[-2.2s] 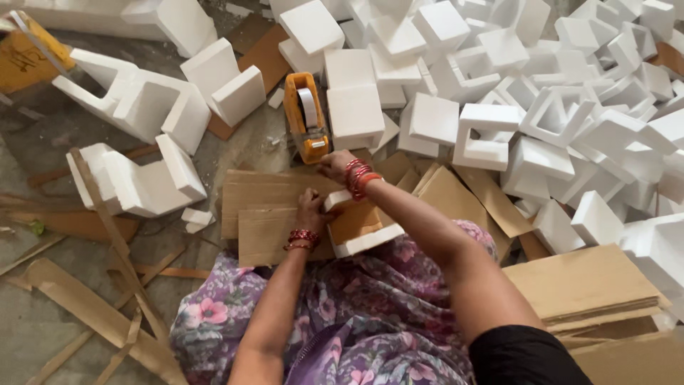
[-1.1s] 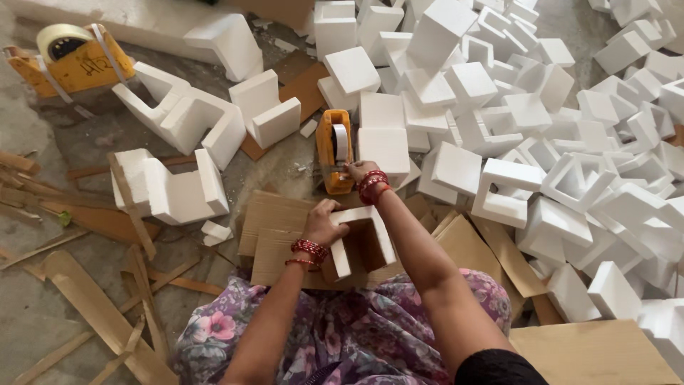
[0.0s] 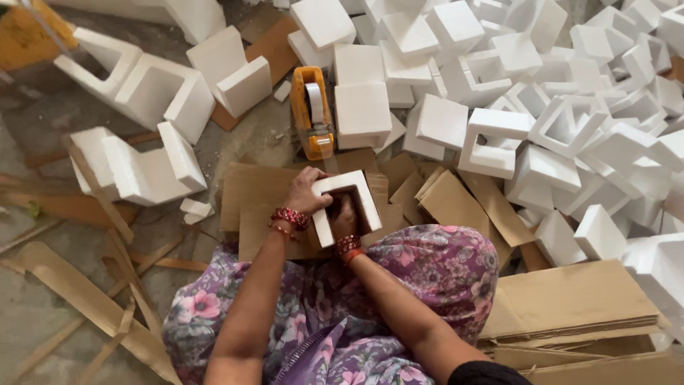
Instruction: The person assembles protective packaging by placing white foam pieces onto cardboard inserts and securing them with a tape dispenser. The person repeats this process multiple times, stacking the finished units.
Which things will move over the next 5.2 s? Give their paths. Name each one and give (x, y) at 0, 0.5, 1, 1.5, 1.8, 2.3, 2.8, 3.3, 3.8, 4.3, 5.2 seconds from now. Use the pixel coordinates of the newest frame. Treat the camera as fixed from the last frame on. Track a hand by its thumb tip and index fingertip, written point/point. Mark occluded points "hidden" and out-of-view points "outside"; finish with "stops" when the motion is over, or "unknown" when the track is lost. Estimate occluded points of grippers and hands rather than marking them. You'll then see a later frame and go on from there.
white foam U-piece with cardboard cover: (344, 207) (339, 210) (345, 210) (346, 207) (348, 221) (339, 250) (337, 253) (329, 255) (349, 271) hidden hidden
white foam U-piece: (362, 114) (362, 114) (362, 114) (362, 114) (362, 114) (362, 114) (362, 114) (362, 114) (362, 114) (362, 114) (399, 101)
brown cardboard strip: (261, 231) (261, 231) (261, 231) (261, 231) (261, 231) (261, 231) (261, 231) (261, 231) (261, 231) (261, 231) (306, 212)
left hand: (329, 196)/(325, 179) (327, 196)/(323, 181) (329, 195)/(323, 182) (330, 192)/(323, 178) (336, 205)/(327, 190) (339, 273)/(334, 268) (337, 281)/(334, 276) (337, 283)/(323, 273) (254, 268)/(253, 263) (290, 234)/(274, 220) (230, 210)/(219, 208)
right hand: (333, 202)/(334, 194) (339, 227)/(340, 225) (322, 147)/(324, 153) (322, 147)/(327, 152) (330, 183)/(337, 180) (322, 212)/(330, 197) (317, 237)/(321, 192) (342, 268)/(328, 253) (365, 247)/(362, 237) (656, 170)/(663, 153) (430, 95)/(435, 89)

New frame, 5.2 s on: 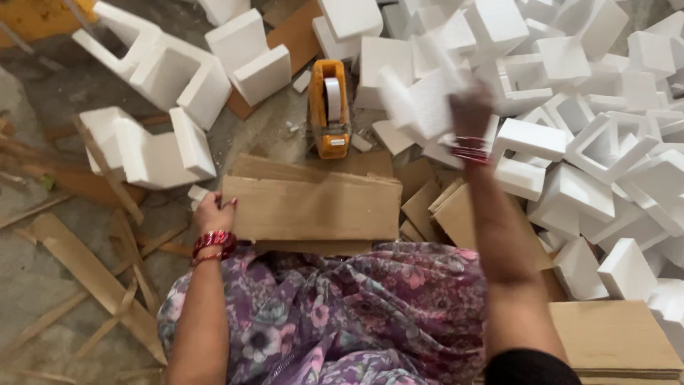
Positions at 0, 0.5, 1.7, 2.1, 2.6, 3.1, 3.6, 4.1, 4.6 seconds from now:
white foam U-piece: (424, 98) (372, 211) (318, 191) (316, 196) (315, 196) (312, 191) (310, 194) (319, 203) (326, 190)
brown cardboard strip: (312, 209) (298, 204) (273, 206) (300, 215) (358, 198) (326, 199) (297, 238) (327, 248) (349, 233)
left hand: (235, 200)/(224, 196) (234, 199)/(222, 196) (244, 198)/(235, 181) (285, 200)/(274, 186) (295, 198)/(275, 182) (295, 195)/(271, 178) (287, 221)/(274, 213) (301, 242)/(331, 173) (309, 232)/(326, 172)
right hand: (460, 94)/(466, 89) (380, 206)/(395, 165) (281, 203)/(297, 183) (283, 212)/(285, 184) (384, 188)/(392, 180) (338, 187)/(344, 189) (343, 183)/(333, 160) (330, 182)/(315, 157) (461, 249)/(480, 203)

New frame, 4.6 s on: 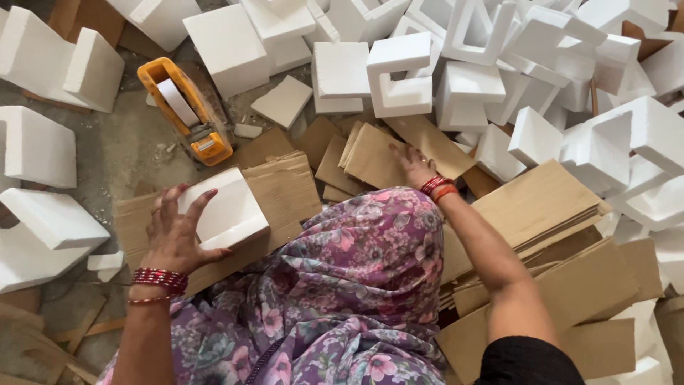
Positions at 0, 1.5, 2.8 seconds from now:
white foam U-piece: (224, 209) (213, 227) (202, 246)
brown cardboard strip: (235, 252) (186, 308) (186, 308)
orange-brown cardboard strip: (391, 163) (228, 175) (227, 190)
left hand: (228, 256)/(213, 192) (232, 251)/(201, 194) (212, 222)/(185, 190)
right hand: (394, 192)/(391, 142) (253, 194)/(247, 183) (247, 205)/(244, 199)

